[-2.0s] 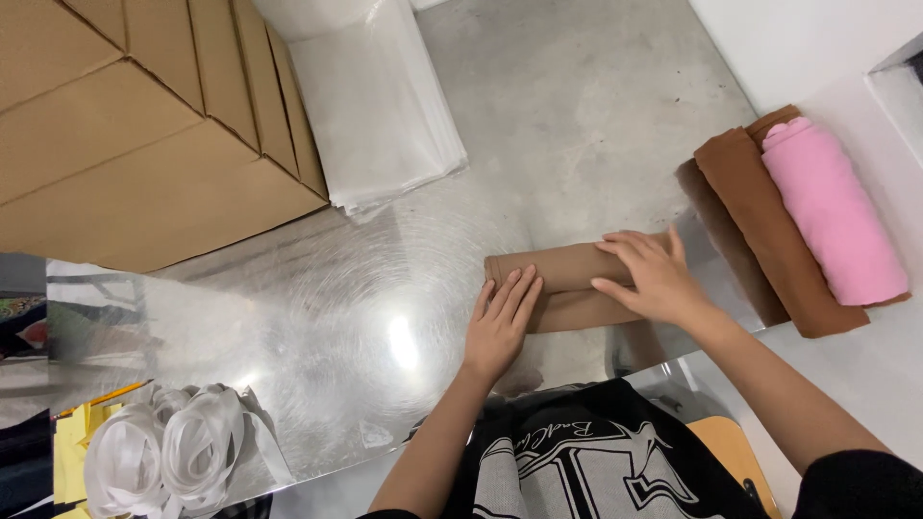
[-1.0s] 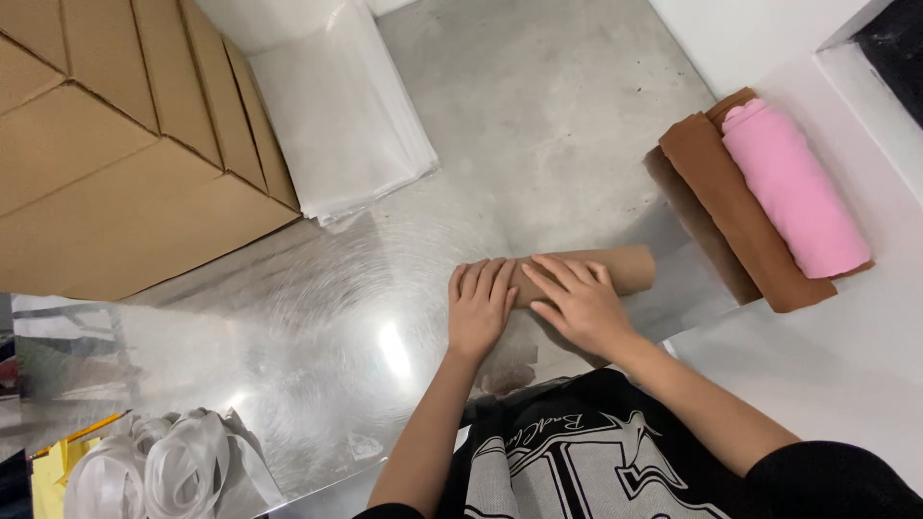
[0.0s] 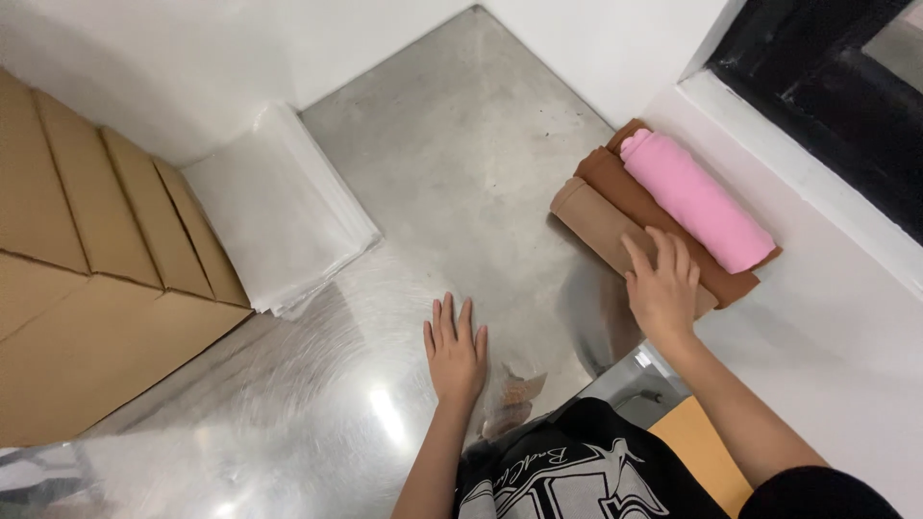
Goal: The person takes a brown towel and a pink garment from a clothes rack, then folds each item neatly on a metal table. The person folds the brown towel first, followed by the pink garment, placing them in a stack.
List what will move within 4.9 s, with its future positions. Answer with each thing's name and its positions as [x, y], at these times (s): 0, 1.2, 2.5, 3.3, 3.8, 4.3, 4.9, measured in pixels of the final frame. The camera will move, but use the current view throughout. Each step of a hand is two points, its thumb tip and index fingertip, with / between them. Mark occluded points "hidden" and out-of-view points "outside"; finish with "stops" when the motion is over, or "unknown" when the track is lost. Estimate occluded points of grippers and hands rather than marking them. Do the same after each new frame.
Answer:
right hand: [632, 272]/[627, 240] outside unknown

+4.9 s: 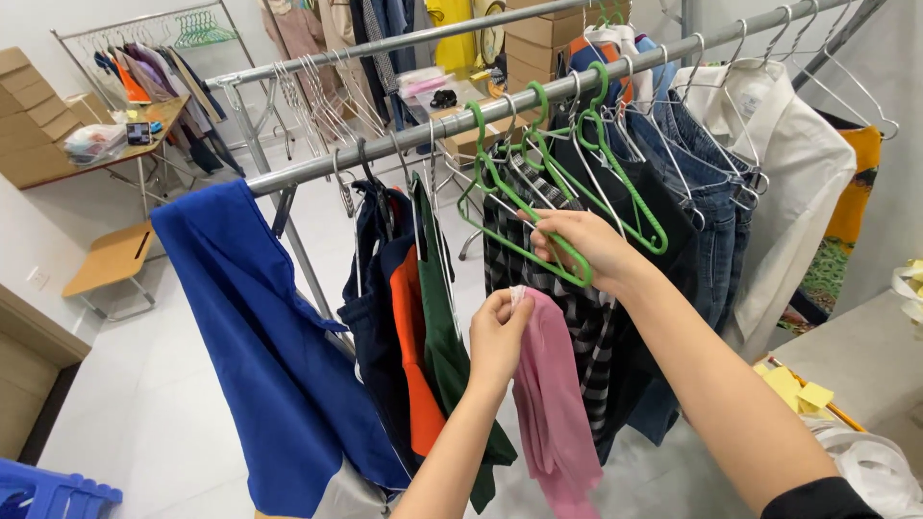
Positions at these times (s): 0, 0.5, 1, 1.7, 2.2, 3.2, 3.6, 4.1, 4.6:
pink lace-trimmed top: [555, 396] [547, 458] outside hidden hidden hidden hidden hidden hidden
green plastic hanger: [522, 216] [499, 249] [499, 249] hidden hidden hidden hidden hidden hidden
left hand: [530, 304]/[531, 297] [567, 380]/[565, 361] outside outside unknown
right hand: [538, 225]/[520, 212] [577, 385]/[587, 361] outside unknown

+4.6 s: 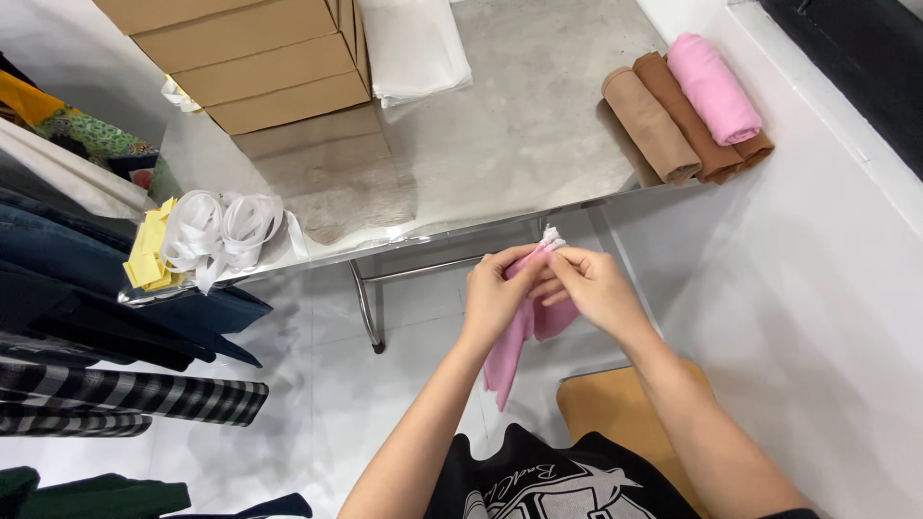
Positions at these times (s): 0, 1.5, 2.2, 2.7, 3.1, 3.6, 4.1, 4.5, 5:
pink lace-trimmed top: [519, 324] [587, 299] [576, 300] [607, 255] [625, 223] [609, 226] [620, 210] [612, 240] [620, 150]
left hand: [547, 257]/[544, 244] [579, 266]/[563, 248] [561, 278]/[552, 273] [552, 321]/[547, 318] [540, 303]/[529, 296] [484, 308]/[489, 315] [513, 338]/[522, 335] [389, 281]/[396, 280] [309, 158]/[316, 151]
right hand: [550, 257]/[533, 263] [568, 220]/[596, 228] [559, 248]/[559, 236] [603, 176]/[609, 167] [644, 119]/[638, 115] [645, 105]/[645, 112] [653, 68]/[671, 83] [666, 176]/[663, 175] [732, 70]/[715, 86]

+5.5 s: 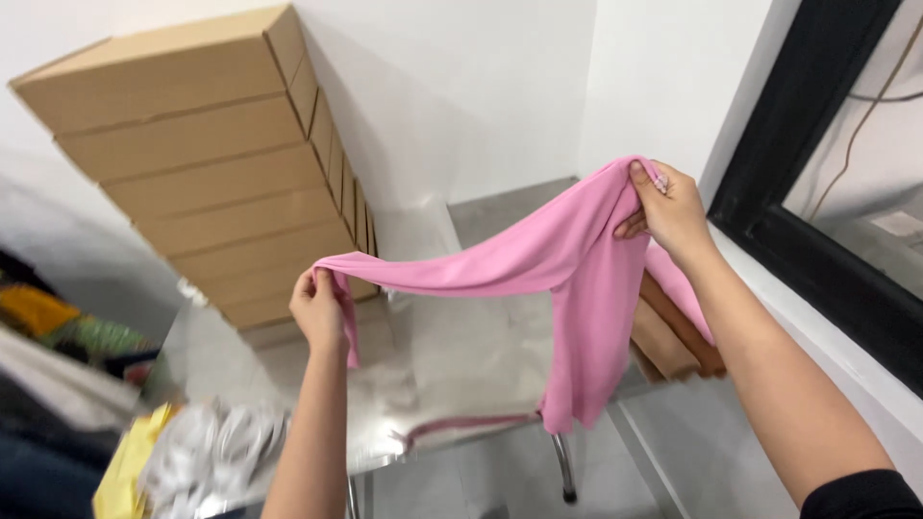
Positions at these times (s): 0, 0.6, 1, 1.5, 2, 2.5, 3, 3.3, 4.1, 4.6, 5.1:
pink lace-trimmed top: [584, 259] [529, 123] [526, 252] [538, 305] [541, 319] [540, 332] [534, 327] [531, 328] [518, 318] [517, 305] [518, 306]
left hand: [324, 268]/[331, 268] [364, 121]/[370, 119] [415, 212]/[418, 213] [409, 263]/[413, 258] [361, 354]/[364, 326] [332, 353]/[331, 343] [348, 320]/[332, 309] [347, 312]/[329, 305] [347, 300]/[338, 282] [414, 199]/[397, 186] [390, 201]/[368, 193]
right hand: [633, 163]/[625, 177] [590, 83]/[582, 99] [545, 301]/[541, 296] [562, 386]/[553, 386] [560, 415]/[557, 390] [517, 392]/[519, 369] [501, 382]/[489, 375] [483, 377]/[477, 358] [443, 370]/[432, 356] [477, 386]/[486, 356] [473, 376]/[477, 339]

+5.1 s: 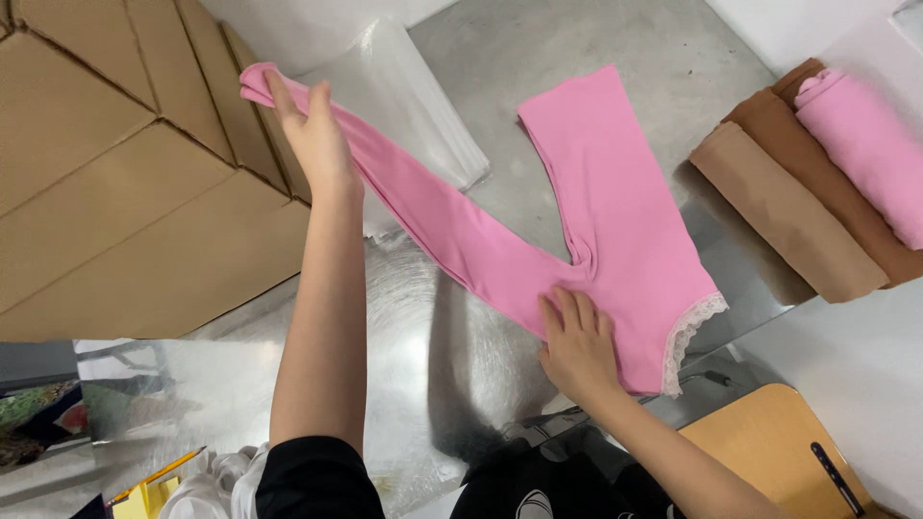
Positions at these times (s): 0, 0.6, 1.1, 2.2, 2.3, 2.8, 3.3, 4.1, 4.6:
pink lace-trimmed top: [623, 259] [615, 256] [637, 238] [602, 210] [590, 217] [534, 239] [475, 271] stops
left hand: [323, 89]/[266, 72] [268, 42]/[237, 18] outside [543, 184]/[530, 159] [515, 240]/[499, 226] [464, 364]/[425, 341] [350, 370]/[330, 347] [486, 341]/[464, 310] [486, 348]/[466, 317]
right hand: [548, 350]/[543, 298] [492, 327]/[534, 269] [579, 311]/[560, 273] [595, 291]/[592, 289] [575, 291]/[573, 278] [478, 326]/[480, 321] [593, 259]/[593, 251] [619, 181]/[655, 172] [614, 104]/[630, 91]

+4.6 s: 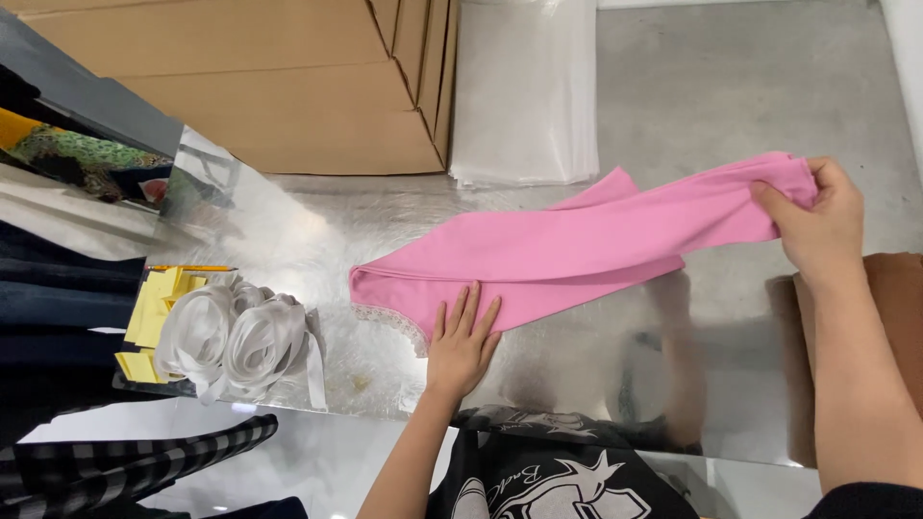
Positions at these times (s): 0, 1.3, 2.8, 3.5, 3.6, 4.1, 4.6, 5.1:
pink lace-trimmed top: [534, 259] [481, 275] [500, 276] [492, 277] [497, 277] [559, 289] [571, 279] [558, 278]
left hand: [499, 333]/[498, 297] [406, 313]/[403, 293] [434, 324]/[417, 284] [367, 290]/[346, 261] [370, 293]/[360, 271] [431, 343]/[433, 315] [435, 336]/[433, 311] [435, 330]/[434, 307]
right hand: [758, 187]/[783, 183] [415, 337]/[412, 310] [561, 274]/[580, 256] [521, 292]/[567, 263] [525, 294]/[577, 264] [631, 269]/[661, 235] [609, 204]/[616, 180] [546, 299]/[566, 265]

